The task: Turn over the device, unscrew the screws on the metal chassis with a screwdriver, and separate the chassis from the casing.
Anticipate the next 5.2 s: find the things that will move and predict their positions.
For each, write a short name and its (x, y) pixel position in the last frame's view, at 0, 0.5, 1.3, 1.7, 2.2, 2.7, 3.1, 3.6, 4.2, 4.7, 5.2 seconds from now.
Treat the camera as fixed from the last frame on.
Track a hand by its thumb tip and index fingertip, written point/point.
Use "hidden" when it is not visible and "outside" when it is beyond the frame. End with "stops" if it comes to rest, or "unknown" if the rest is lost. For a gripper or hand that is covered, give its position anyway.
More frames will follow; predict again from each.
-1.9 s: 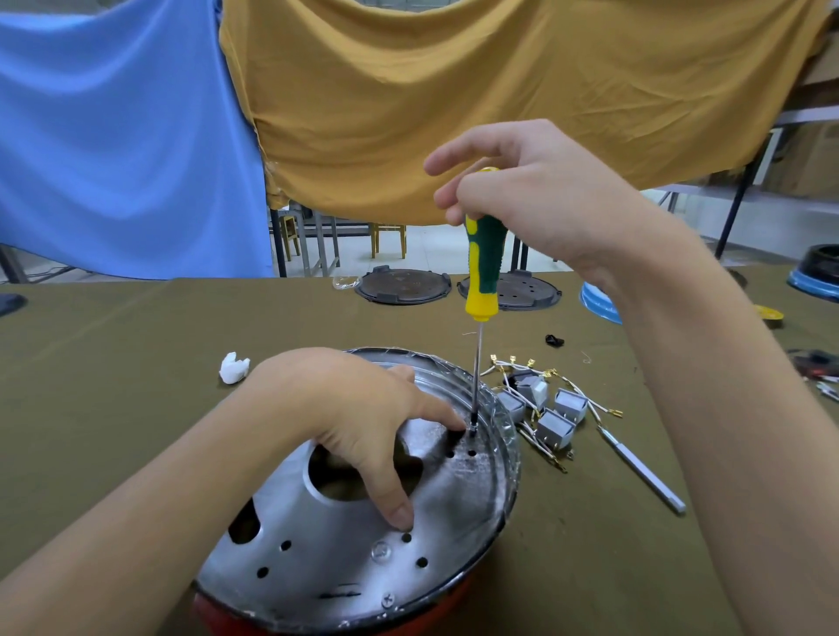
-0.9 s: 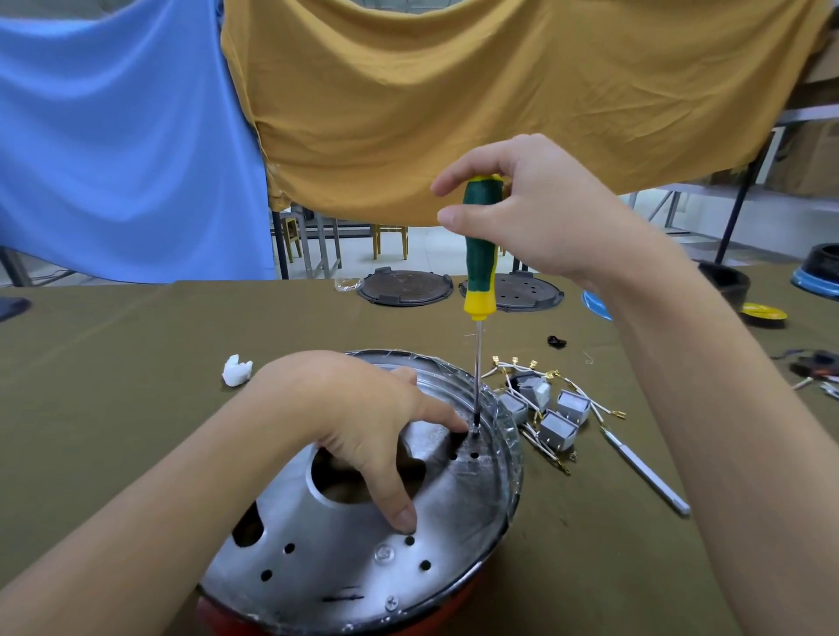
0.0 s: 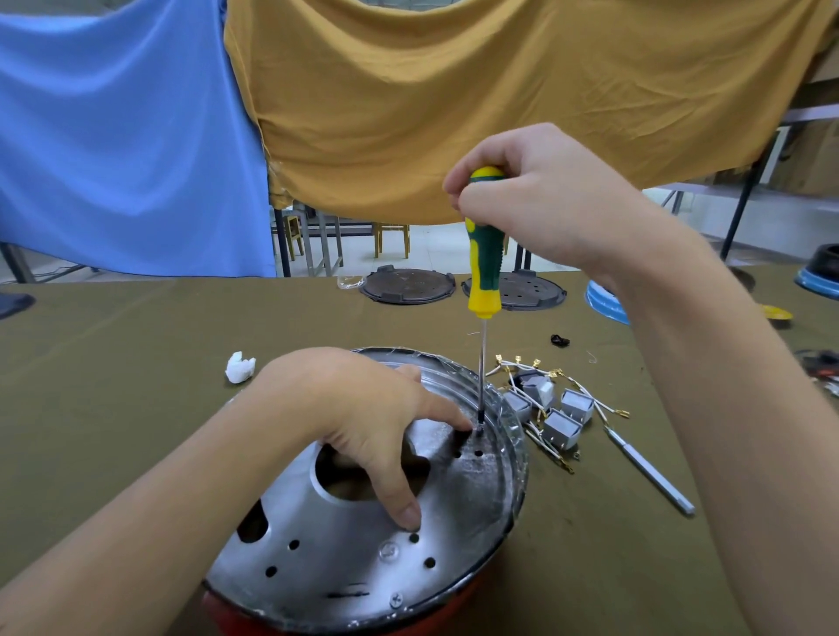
left hand: (419, 530)/(481, 421) (419, 527)/(478, 422) (417, 529)/(479, 421) (418, 526)/(479, 419) (419, 527)/(478, 421) (421, 526)/(478, 419) (419, 526)/(477, 418) (419, 510)/(466, 417) (420, 528)/(480, 420) (419, 529)/(479, 421) (445, 477)/(465, 405)
right hand: (463, 191)/(444, 196) (468, 186)/(453, 185) (434, 209)/(438, 202) (444, 208)/(444, 203) (458, 201)/(446, 199) (461, 201)/(447, 196) (474, 194)/(451, 184) (469, 195)/(443, 174) (471, 192)/(452, 185) (473, 190)/(451, 186) (457, 190)/(442, 185)

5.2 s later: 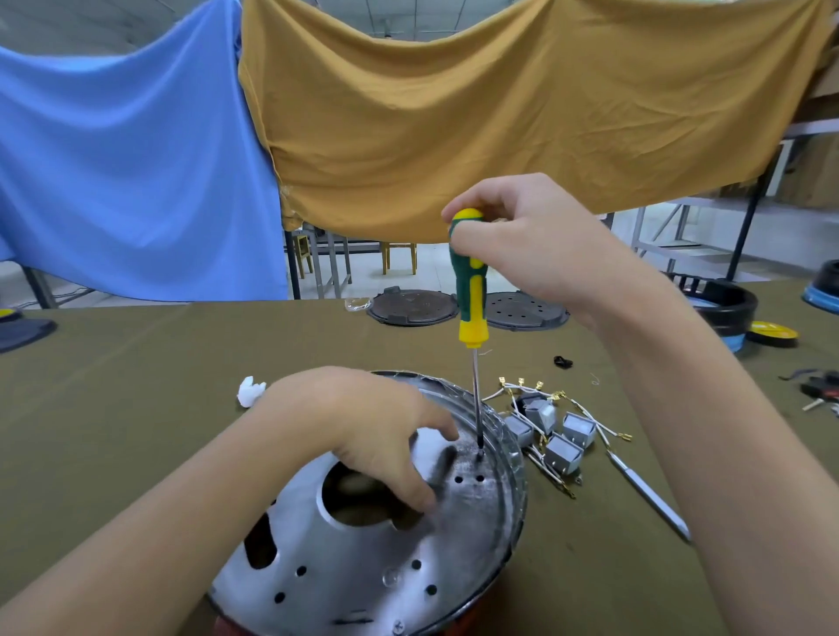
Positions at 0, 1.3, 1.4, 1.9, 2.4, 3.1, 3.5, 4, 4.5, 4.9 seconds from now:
green and yellow screwdriver: (473, 332) (480, 329) (478, 317) (494, 264) (528, 335) (544, 395) (544, 413) (546, 420) (619, 442) (608, 442)
small silver screw: (480, 454) hidden hidden (420, 376) (438, 401) (471, 448) (499, 456) hidden hidden hidden
left hand: (446, 504)/(466, 431) (484, 447)/(469, 448) (482, 434)/(465, 440) (428, 382)/(421, 391) (364, 406)/(368, 416) (467, 435)/(469, 458) (495, 444)/(497, 483) (491, 463)/(510, 509) (393, 581)/(384, 526) (416, 551)/(371, 522)
right hand: (453, 229)/(440, 225) (467, 239)/(440, 212) (464, 241)/(438, 203) (517, 183)/(533, 155) (594, 304)/(604, 321) (483, 475)/(491, 453) (508, 459)/(512, 472) (526, 464)/(521, 489) (625, 490)/(618, 497) (573, 455)/(592, 488)

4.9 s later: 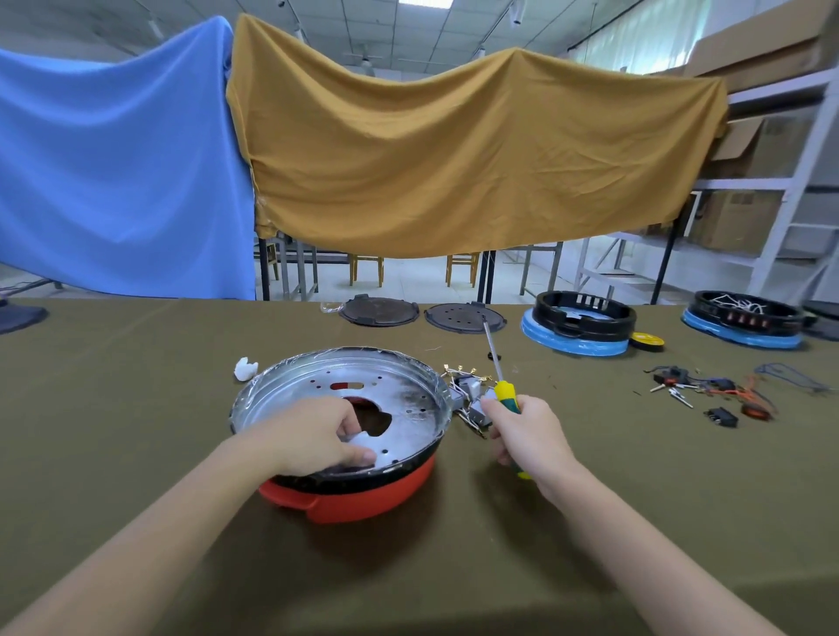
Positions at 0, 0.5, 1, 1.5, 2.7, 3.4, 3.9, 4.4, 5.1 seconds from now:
green and yellow screwdriver: (505, 392) (476, 385) (475, 362) (473, 353) (450, 362) (442, 340) (425, 312) (436, 314) (434, 316)
round red casing with metal chassis: (345, 430) (342, 418) (352, 414) (350, 416) (348, 442) stops
left hand: (378, 454)/(349, 439) (394, 422)/(370, 427) (276, 375)/(273, 362) (281, 371)/(280, 382) (281, 382)/(293, 401) (274, 378)/(294, 394) (271, 372)/(276, 389) (276, 372)/(280, 389) (275, 381)/(289, 394)
right hand: (483, 401)/(493, 421) (436, 412)/(442, 404) (441, 377)/(447, 384) (436, 373)/(436, 380) (435, 371)/(429, 387) (482, 304)/(487, 309) (423, 256)/(428, 255) (430, 259)/(437, 255) (427, 264)/(435, 259)

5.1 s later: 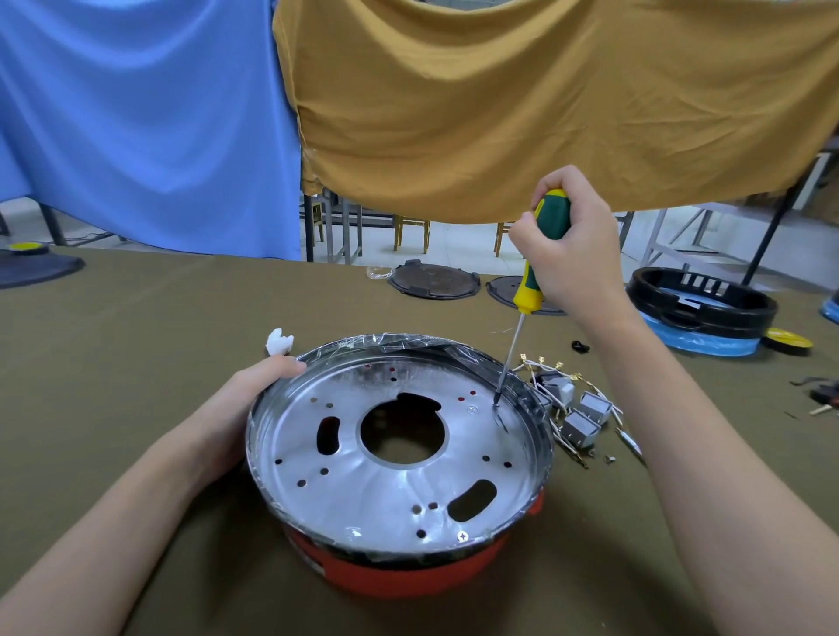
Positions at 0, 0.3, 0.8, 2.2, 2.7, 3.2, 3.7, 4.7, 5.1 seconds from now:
green and yellow screwdriver: (528, 298) (530, 299) (524, 302) (514, 301) (514, 302) (515, 300) (526, 300) (510, 301) (521, 300)
right hand: (525, 221)/(538, 214) (527, 220)/(540, 214) (527, 221)/(543, 212) (493, 219)/(523, 228) (488, 229)/(510, 231) (495, 225)/(538, 223) (513, 219)/(559, 228) (491, 245)/(498, 237) (492, 218)/(546, 222)

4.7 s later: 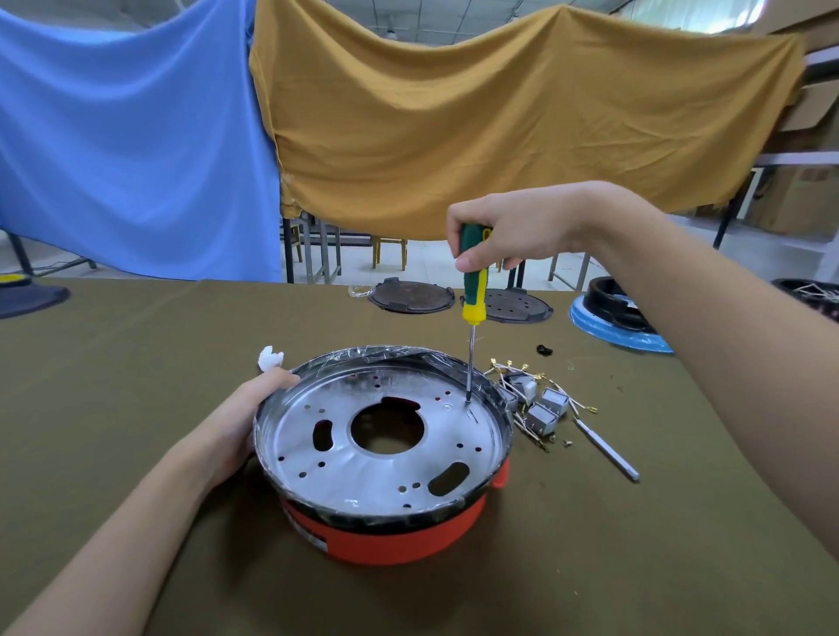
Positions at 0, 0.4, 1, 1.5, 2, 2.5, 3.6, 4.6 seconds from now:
right hand: (455, 265)/(461, 258) (456, 242)/(500, 244) (465, 233)/(501, 247) (467, 247)/(482, 252) (459, 254)/(480, 254) (469, 247)/(510, 249) (455, 250)/(475, 252) (460, 255)/(465, 260)

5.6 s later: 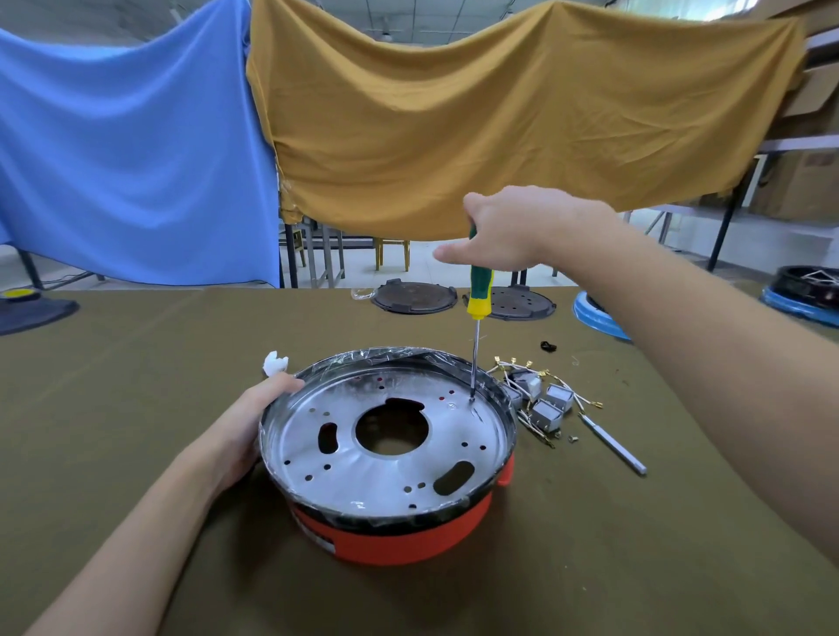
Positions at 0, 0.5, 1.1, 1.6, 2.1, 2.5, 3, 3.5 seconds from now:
left hand: (310, 388)/(324, 405) (312, 390)/(327, 408) (308, 385)/(319, 397) (310, 389)/(314, 401) (313, 390)/(319, 399) (311, 390)/(317, 402) (309, 388)/(323, 402) (301, 381)/(310, 394)
right hand: (444, 243)/(489, 233) (471, 254)/(448, 251) (468, 231)/(491, 203) (454, 215)/(463, 230) (457, 224)/(459, 228) (476, 225)/(464, 229) (479, 224)/(471, 227) (480, 225)/(474, 226)

